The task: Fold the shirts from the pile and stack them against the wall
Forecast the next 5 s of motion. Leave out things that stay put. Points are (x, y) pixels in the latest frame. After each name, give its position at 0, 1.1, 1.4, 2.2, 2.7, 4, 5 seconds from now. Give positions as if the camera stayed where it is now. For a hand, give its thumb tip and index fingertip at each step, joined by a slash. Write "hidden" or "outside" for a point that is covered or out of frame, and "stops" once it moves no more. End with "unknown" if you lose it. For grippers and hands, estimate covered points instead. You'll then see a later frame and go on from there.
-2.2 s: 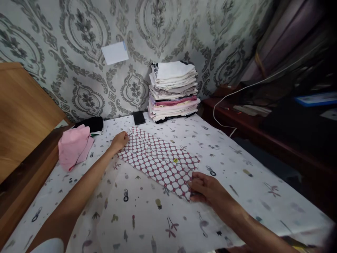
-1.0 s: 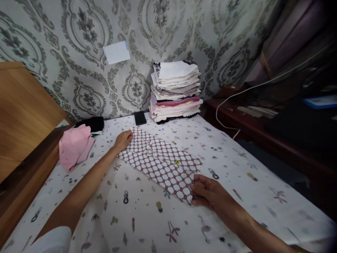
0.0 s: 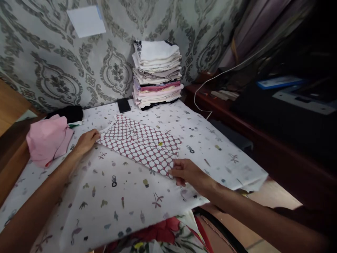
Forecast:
left hand: (99, 135)/(98, 138) (156, 144)/(162, 147) (163, 145)/(166, 145) (171, 134)/(173, 134) (173, 146)/(175, 149) (161, 131)/(161, 130) (159, 152)/(159, 151)
right hand: (167, 173)/(174, 173) (184, 143)/(178, 141) (184, 140)/(179, 139) (177, 149)/(172, 146) (182, 143)/(182, 144) (181, 141)/(179, 142) (175, 154)/(171, 153)

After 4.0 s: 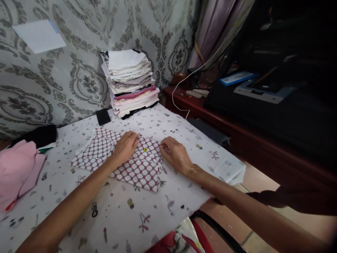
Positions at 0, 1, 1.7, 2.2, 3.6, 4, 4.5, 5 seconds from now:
left hand: (140, 140)/(141, 139) (140, 164)/(141, 163) (146, 200)/(142, 172) (126, 172)/(126, 153) (73, 156)/(75, 161) (70, 163)/(74, 163) (70, 160)/(70, 164) (73, 158)/(71, 165)
right hand: (161, 148)/(159, 148) (156, 163)/(153, 163) (150, 168)/(155, 169) (154, 176)/(158, 172) (142, 163)/(140, 162) (100, 140)/(95, 141) (96, 135)/(98, 135) (98, 139)/(109, 137)

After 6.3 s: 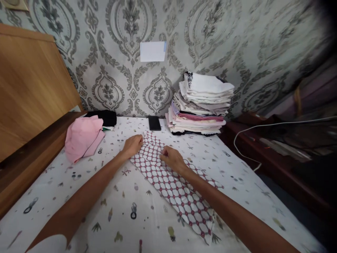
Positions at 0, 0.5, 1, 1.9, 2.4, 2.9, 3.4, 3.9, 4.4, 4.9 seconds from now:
white shirt with red lattice pattern: (170, 178) (168, 179) (170, 178) (172, 179) (176, 179) (174, 180) (176, 178) (173, 175) (170, 171) (162, 167)
left hand: (142, 141)/(143, 143) (144, 141)/(145, 141) (144, 144)/(144, 146) (145, 156)/(145, 146) (140, 154)/(143, 147) (162, 168)/(164, 165) (176, 199)/(177, 178) (196, 241)/(203, 236) (187, 205)/(182, 202) (166, 188)/(159, 183)
right hand: (163, 156)/(164, 156) (162, 155)/(162, 153) (163, 155)/(167, 159) (157, 173)/(158, 159) (210, 215)/(203, 208) (210, 212)/(208, 210) (223, 198)/(219, 189) (217, 185)/(221, 188) (208, 169)/(209, 170) (178, 151)/(177, 152)

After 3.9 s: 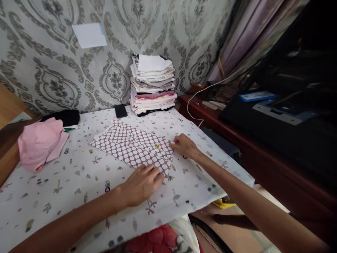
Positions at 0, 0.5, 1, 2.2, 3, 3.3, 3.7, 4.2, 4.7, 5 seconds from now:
white shirt with red lattice pattern: (137, 147) (129, 143) (126, 144) (116, 146) (113, 142) (113, 142) (113, 143) (115, 144) (112, 143) (115, 142)
left hand: (155, 183)/(160, 178) (141, 161)/(138, 161) (130, 157)/(124, 156) (110, 164)/(114, 167) (104, 146)/(99, 144) (102, 143)/(98, 135) (117, 148)/(110, 139) (106, 153)/(99, 142) (104, 161)/(110, 149) (96, 155)/(108, 146)
right hand: (171, 143)/(174, 144) (160, 133)/(161, 134) (140, 128)/(139, 129) unknown

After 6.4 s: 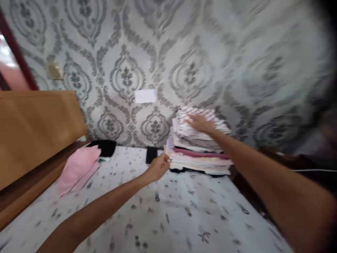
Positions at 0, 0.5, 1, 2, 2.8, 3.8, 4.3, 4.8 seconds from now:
white shirt with red lattice pattern: (199, 118) (191, 118) stops
pink polo shirt: (79, 169) (79, 165) (99, 210) (136, 179) (131, 234) (128, 229) (124, 228) outside
left hand: (167, 163)/(168, 160) (87, 167)/(87, 168) unknown
right hand: (185, 121)/(188, 116) (181, 119)/(185, 116) (108, 190)/(110, 191) (193, 178)/(194, 179) unknown

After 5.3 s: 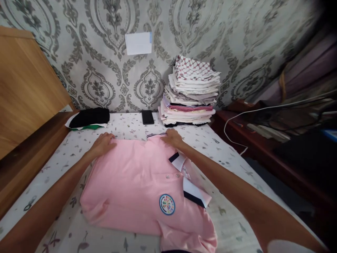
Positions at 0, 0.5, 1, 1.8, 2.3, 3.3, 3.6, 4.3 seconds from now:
pink polo shirt: (145, 186) (148, 168) (147, 168) (143, 169) (137, 177) (142, 177) (143, 175) (147, 177)
left hand: (114, 143)/(114, 140) (108, 131)/(111, 130) (139, 146)/(139, 138) (124, 193)/(129, 185) (100, 206)/(96, 213) (95, 158)/(91, 148) (129, 162)/(129, 147) (183, 169)/(189, 164)
right hand: (163, 138)/(165, 136) (171, 124)/(171, 122) (152, 137)/(150, 132) (153, 168)/(148, 166) outside outside/(184, 237) (197, 252)/(180, 240) (192, 181)/(187, 175)

